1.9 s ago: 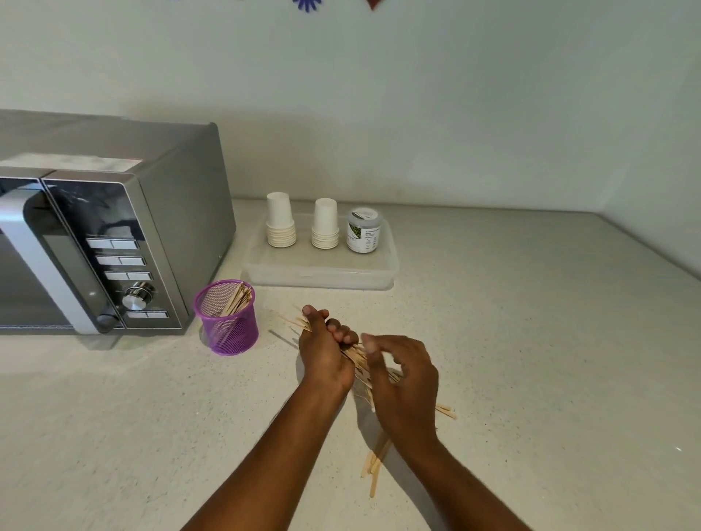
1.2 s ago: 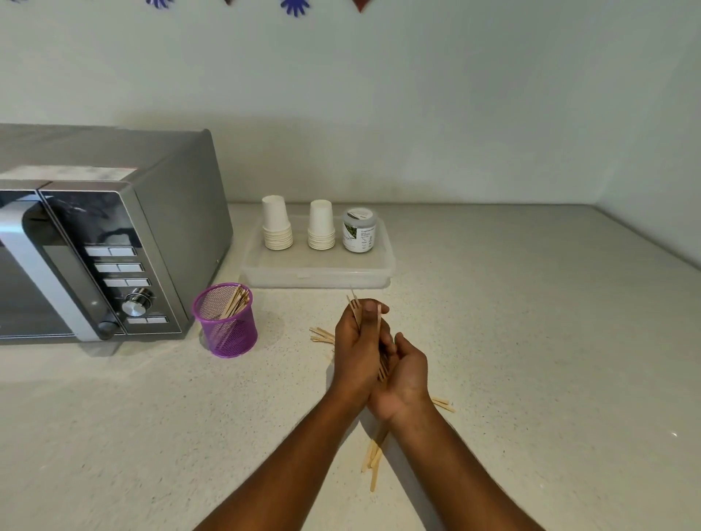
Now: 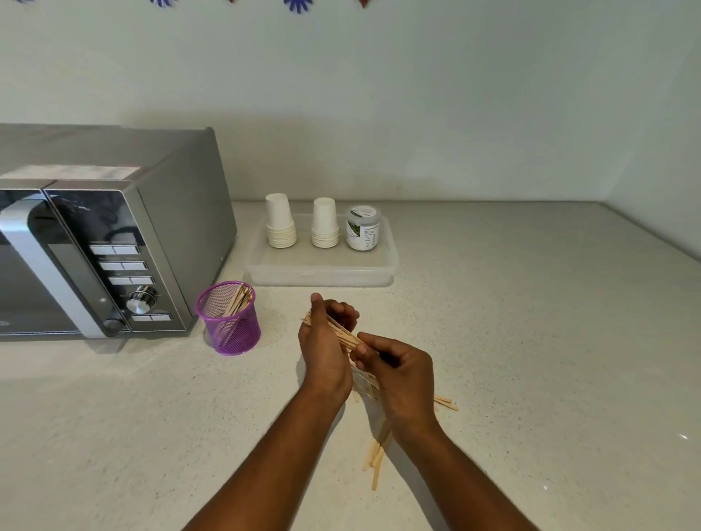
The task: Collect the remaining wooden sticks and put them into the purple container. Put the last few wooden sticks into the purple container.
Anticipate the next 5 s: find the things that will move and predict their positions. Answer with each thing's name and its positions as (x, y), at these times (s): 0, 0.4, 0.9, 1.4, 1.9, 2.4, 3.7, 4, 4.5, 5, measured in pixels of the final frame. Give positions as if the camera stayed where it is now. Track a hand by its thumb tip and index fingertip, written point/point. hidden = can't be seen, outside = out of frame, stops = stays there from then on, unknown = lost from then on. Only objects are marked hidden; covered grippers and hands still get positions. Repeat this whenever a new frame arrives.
small bundle of wooden sticks: (341, 334) (335, 337) (315, 340) (261, 291) (237, 305) (236, 303) hidden hidden hidden hidden
bundle of wooden sticks: (372, 389) (372, 389) (372, 389) (372, 389) (372, 389) (372, 389) (413, 378) (422, 377) (400, 382) (379, 393)
left hand: (319, 297)/(341, 311) (292, 303)/(307, 311) (263, 310)/(273, 324) (254, 342)/(269, 341) (304, 379)/(294, 337) (309, 376)/(298, 338) (396, 455)/(351, 360) (374, 427)/(353, 341) (366, 416)/(379, 344) (362, 410)/(358, 344)
right hand: (358, 346)/(361, 330) (358, 343)/(353, 335) (332, 351)/(334, 334) (281, 290)/(283, 278) (230, 281)/(226, 266) (324, 315)/(319, 310) (407, 409)/(406, 382) (380, 451)/(421, 351) (391, 434)/(400, 356) (419, 428)/(425, 401)

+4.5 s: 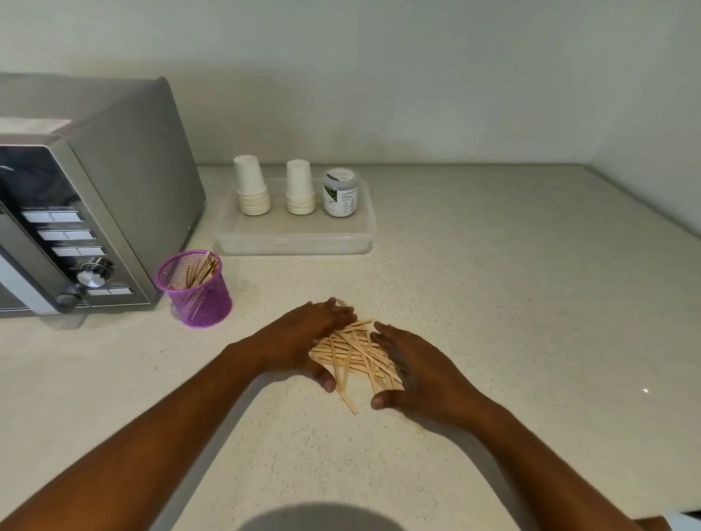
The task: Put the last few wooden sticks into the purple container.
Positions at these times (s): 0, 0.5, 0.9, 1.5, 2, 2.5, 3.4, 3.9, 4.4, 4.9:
bundle of wooden sticks: (355, 354) (347, 364) (338, 363) (323, 360) (297, 355) (298, 342) (296, 308) (298, 310) (317, 305) (322, 307)
left hand: (341, 384)/(355, 312) (337, 378)/(334, 312) (330, 381)/(327, 322) (326, 373)/(323, 334) (314, 373)/(308, 336) (308, 360)/(293, 309) (316, 292)/(321, 288) (293, 291)/(289, 284) (310, 266)/(327, 289) (324, 255)/(344, 284)
right hand: (365, 400)/(376, 323) (394, 394)/(401, 367) (380, 382)/(385, 350) (362, 343)/(360, 327) (328, 365)/(321, 336) (341, 334)/(333, 326) (328, 320)/(315, 307) (370, 301)/(363, 301) (390, 296)/(344, 294) (377, 297)/(341, 287)

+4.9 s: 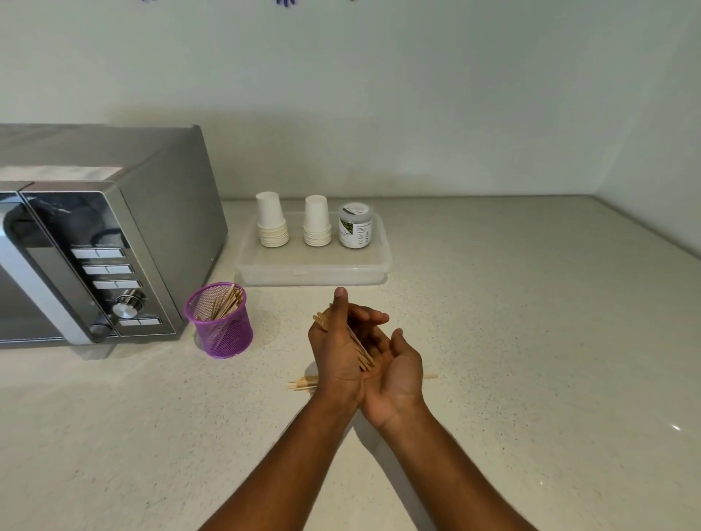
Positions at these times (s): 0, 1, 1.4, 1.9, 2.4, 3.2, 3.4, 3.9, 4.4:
bundle of wooden sticks: (349, 339) (352, 343) (359, 348) (366, 356) (357, 355) (344, 349) (339, 347) (294, 322) (215, 296)
left hand: (347, 289)/(366, 317) (299, 303)/(361, 322) (334, 293)/(355, 326) (325, 293)/(361, 338) (287, 310)/(348, 331) (288, 309)/(314, 337) (291, 313)/(303, 337) (242, 324)/(276, 321) (324, 392)/(320, 348)
right hand: (396, 329)/(361, 318) (383, 341)/(356, 338) (381, 342)/(357, 333) (384, 343)/(374, 348) (380, 342)/(361, 344) (360, 358)/(362, 341) (355, 356)/(357, 341) (327, 330)/(329, 313) (235, 275)/(227, 265)

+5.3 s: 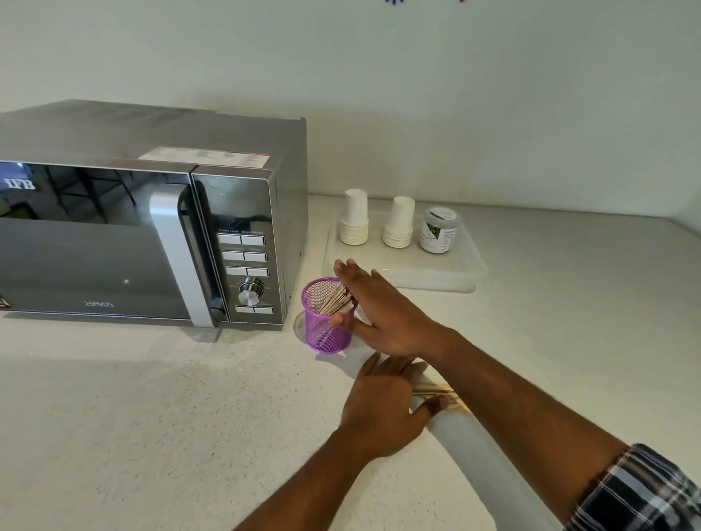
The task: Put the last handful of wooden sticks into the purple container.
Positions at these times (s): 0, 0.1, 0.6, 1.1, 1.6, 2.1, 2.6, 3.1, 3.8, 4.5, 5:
handful of wooden sticks: (436, 394) (436, 394) (436, 394) (447, 395) (430, 394) (441, 400) (434, 400) (430, 403) (428, 403) (426, 398) (434, 363)
left hand: (445, 395)/(424, 360) (443, 395)/(423, 364) (445, 406)/(422, 352) (475, 428)/(425, 360) (458, 414)/(448, 356) (479, 425)/(455, 376) (467, 408)/(461, 389) (471, 412)/(462, 386) (467, 412)/(460, 407) (468, 404)/(456, 385) (463, 394)/(420, 345)
right hand: (332, 319)/(337, 266) (330, 326)/(335, 272) (442, 339)/(436, 329) (517, 412)/(525, 369) (489, 423)/(488, 367) (499, 434)/(487, 378) (483, 415)/(473, 384) (484, 412)/(467, 388) (470, 406)/(470, 398) (477, 396)/(479, 398) (482, 382)/(482, 378)

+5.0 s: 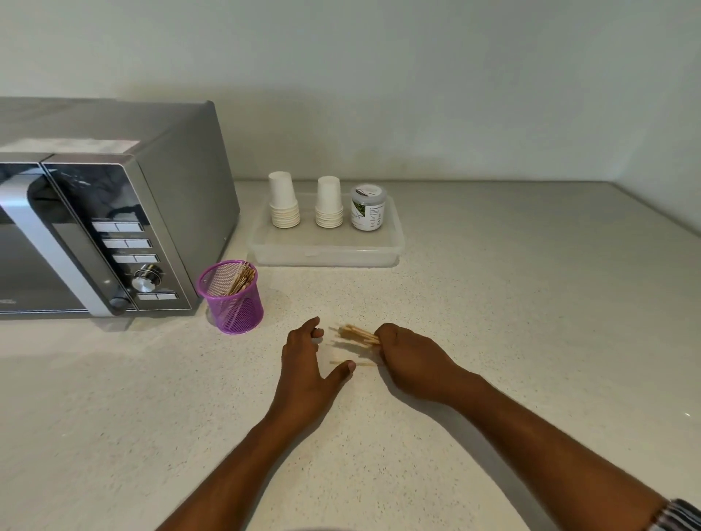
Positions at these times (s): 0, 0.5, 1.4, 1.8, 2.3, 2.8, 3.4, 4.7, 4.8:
handful of wooden sticks: (361, 337) (342, 320) (370, 320) (366, 330) (366, 342) (364, 344) (292, 352) (355, 342) (355, 343)
single wooden stick: (355, 363) hidden hidden hidden hidden hidden (356, 364) (356, 345) (356, 346)
left hand: (355, 362)/(319, 319) (360, 318)/(376, 315) (386, 299)/(388, 301) (383, 285)/(396, 306) (314, 274)/(361, 314) (302, 281)/(350, 317) (271, 313)/(277, 320) (316, 288)/(361, 304) (321, 288)/(363, 310)
right hand: (375, 350)/(381, 346) (349, 333)/(343, 326) (413, 313)/(371, 304) (399, 318)/(371, 304) (393, 326)/(366, 320) (390, 320)/(356, 309) (375, 366)/(378, 357) (390, 329)/(356, 322) (379, 335)/(358, 325)

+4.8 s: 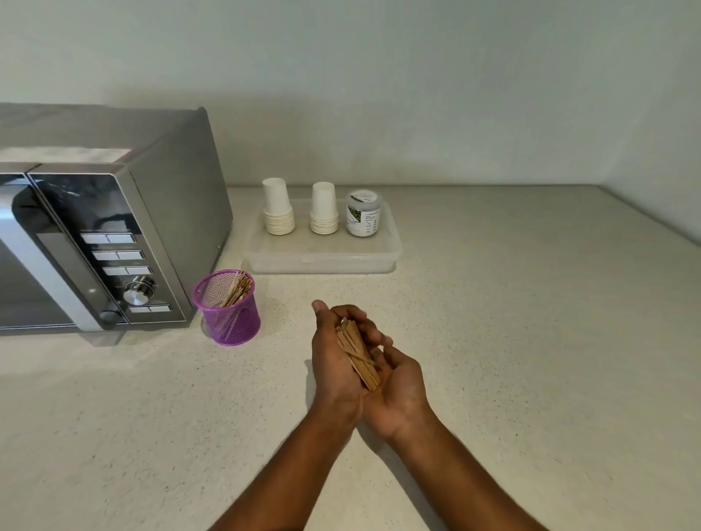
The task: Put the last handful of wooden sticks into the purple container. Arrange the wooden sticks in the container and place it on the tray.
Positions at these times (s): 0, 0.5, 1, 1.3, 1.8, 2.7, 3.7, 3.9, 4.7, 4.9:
purple mesh container: (228, 308) (228, 308) (228, 308) (228, 308) (228, 308) (228, 308) (228, 308) (225, 311) (276, 306) (304, 321)
handful of wooden sticks: (358, 354) (321, 350) (327, 352) (341, 360) (310, 350) (253, 279) (213, 295) (215, 294) (273, 288) (302, 304)
left hand: (323, 298)/(366, 320) (256, 302)/(294, 328) (259, 313)/(290, 333) (282, 316)/(303, 344) (267, 311)/(279, 338) (289, 350)/(292, 335) (299, 372)/(290, 331) (298, 370)/(289, 333) (278, 361)/(260, 347) (306, 353)/(258, 309)
right hand: (381, 344)/(360, 335) (334, 365)/(335, 343) (347, 364)/(347, 343) (381, 327)/(351, 329) (327, 358)/(328, 342) (282, 278)/(283, 263) (209, 289)/(199, 270) (202, 318)/(203, 269) (246, 324)/(284, 247) (279, 345)/(305, 260)

